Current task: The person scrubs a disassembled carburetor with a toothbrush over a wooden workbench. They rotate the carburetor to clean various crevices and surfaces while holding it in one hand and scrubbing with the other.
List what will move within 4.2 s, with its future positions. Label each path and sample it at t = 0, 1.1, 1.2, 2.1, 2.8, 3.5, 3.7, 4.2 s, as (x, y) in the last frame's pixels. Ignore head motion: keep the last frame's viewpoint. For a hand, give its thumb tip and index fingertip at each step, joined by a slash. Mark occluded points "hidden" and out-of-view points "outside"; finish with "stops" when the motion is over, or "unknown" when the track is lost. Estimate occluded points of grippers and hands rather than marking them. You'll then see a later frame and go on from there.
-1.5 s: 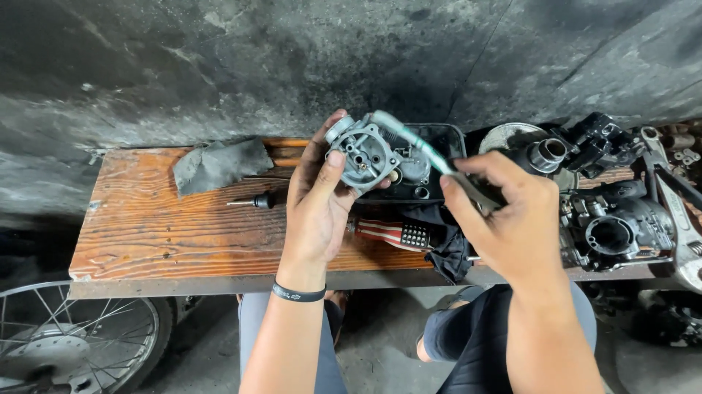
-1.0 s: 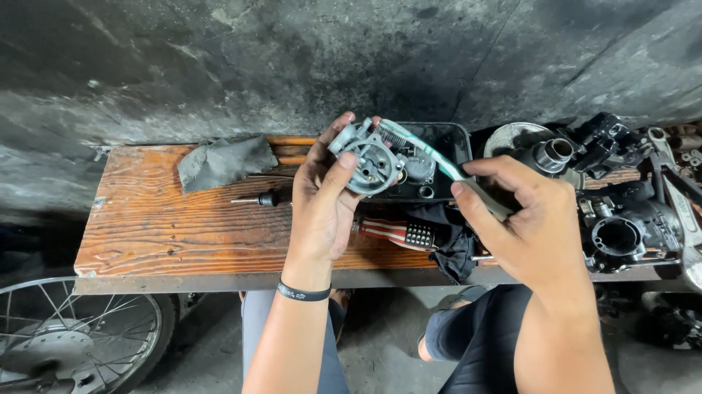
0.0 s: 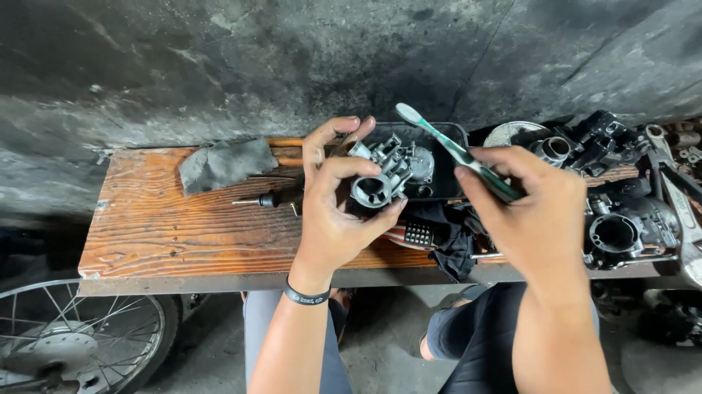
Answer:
silver carburetor body: (380, 175) (366, 168) (367, 169) (366, 166) (347, 159) (352, 161) (355, 162) (357, 157)
green and white toothbrush: (458, 152) (474, 150) (478, 154) (446, 165) (418, 181) (445, 148) (431, 164) (456, 135)
left hand: (401, 195)/(377, 175) (384, 192)/(348, 151) (374, 190)/(356, 135) (364, 164)/(368, 126) (355, 172)/(339, 116) (342, 163)/(343, 121) stops
right hand: (463, 170)/(469, 159) (487, 184)/(497, 153) (490, 177)/(497, 156) (462, 171)/(468, 174) (423, 188)/(417, 172) (464, 170)/(461, 156) (449, 182)/(450, 177) (466, 149)/(474, 154)

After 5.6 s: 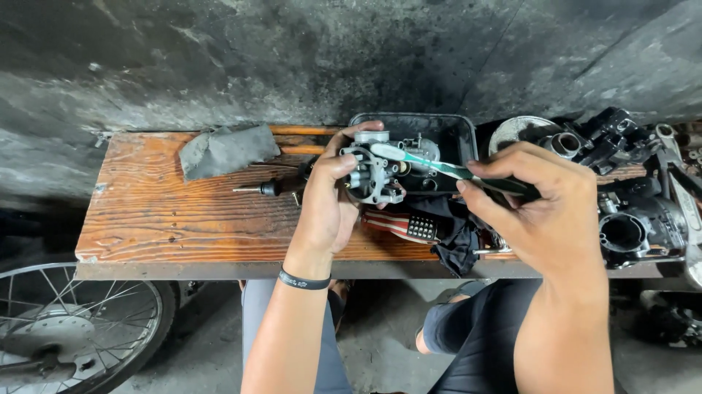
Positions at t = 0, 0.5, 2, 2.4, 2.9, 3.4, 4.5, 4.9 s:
silver carburetor body: (372, 169) (356, 161) (351, 152) (362, 154) (351, 164) (367, 176) (387, 162) (374, 158)
green and white toothbrush: (452, 171) (421, 157) (460, 148) (451, 159) (467, 152) (441, 177) (428, 178) (443, 143)
left hand: (352, 160)/(380, 126) (339, 151)/(357, 119) (351, 170)/(333, 119) (372, 176)/(354, 126) (366, 176)/(347, 145) (383, 191)/(372, 167) (406, 188)/(401, 157) (392, 176)/(367, 140)
right hand: (459, 183)/(470, 179) (447, 163)/(462, 166) (475, 163)/(478, 147) (465, 164)/(474, 157) (484, 176)/(483, 152) (461, 194)/(463, 180) (420, 182)/(419, 167) (458, 162)/(457, 143)

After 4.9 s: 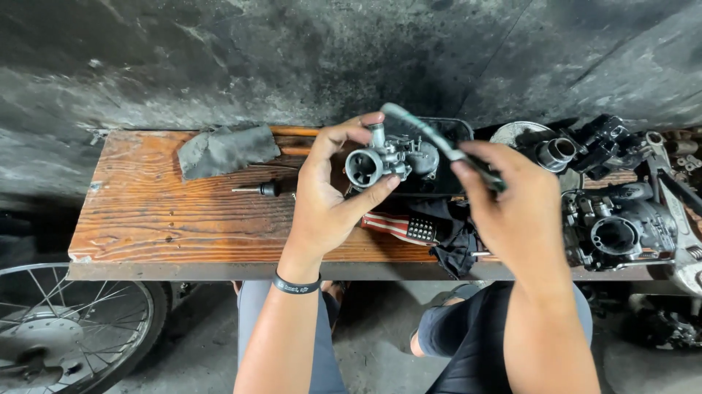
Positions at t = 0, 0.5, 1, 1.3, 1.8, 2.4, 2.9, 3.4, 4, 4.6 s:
silver carburetor body: (378, 160) (366, 160) (370, 151) (364, 147) (358, 145) (383, 151) (356, 142) (351, 136) (336, 133) (343, 137)
green and white toothbrush: (444, 146) (459, 162) (467, 158) (471, 172) (435, 173) (470, 130) (449, 165) (444, 172) (463, 135) (453, 135)
left hand: (395, 178)/(372, 141) (371, 165)/(367, 107) (366, 156)/(357, 103) (370, 162)/(350, 95) (362, 158)/(346, 96) (404, 172)/(374, 112) (360, 157)/(345, 114) (356, 150)/(345, 130) (346, 145)/(327, 125) (349, 143)/(332, 129)
right hand: (459, 165)/(458, 146) (479, 185)/(473, 160) (486, 177)/(486, 160) (492, 190)/(490, 172) (451, 191)/(450, 179) (483, 155)/(491, 139) (469, 184)/(472, 170) (458, 191)/(462, 181) (468, 151)/(476, 152) (465, 154)/(473, 155)

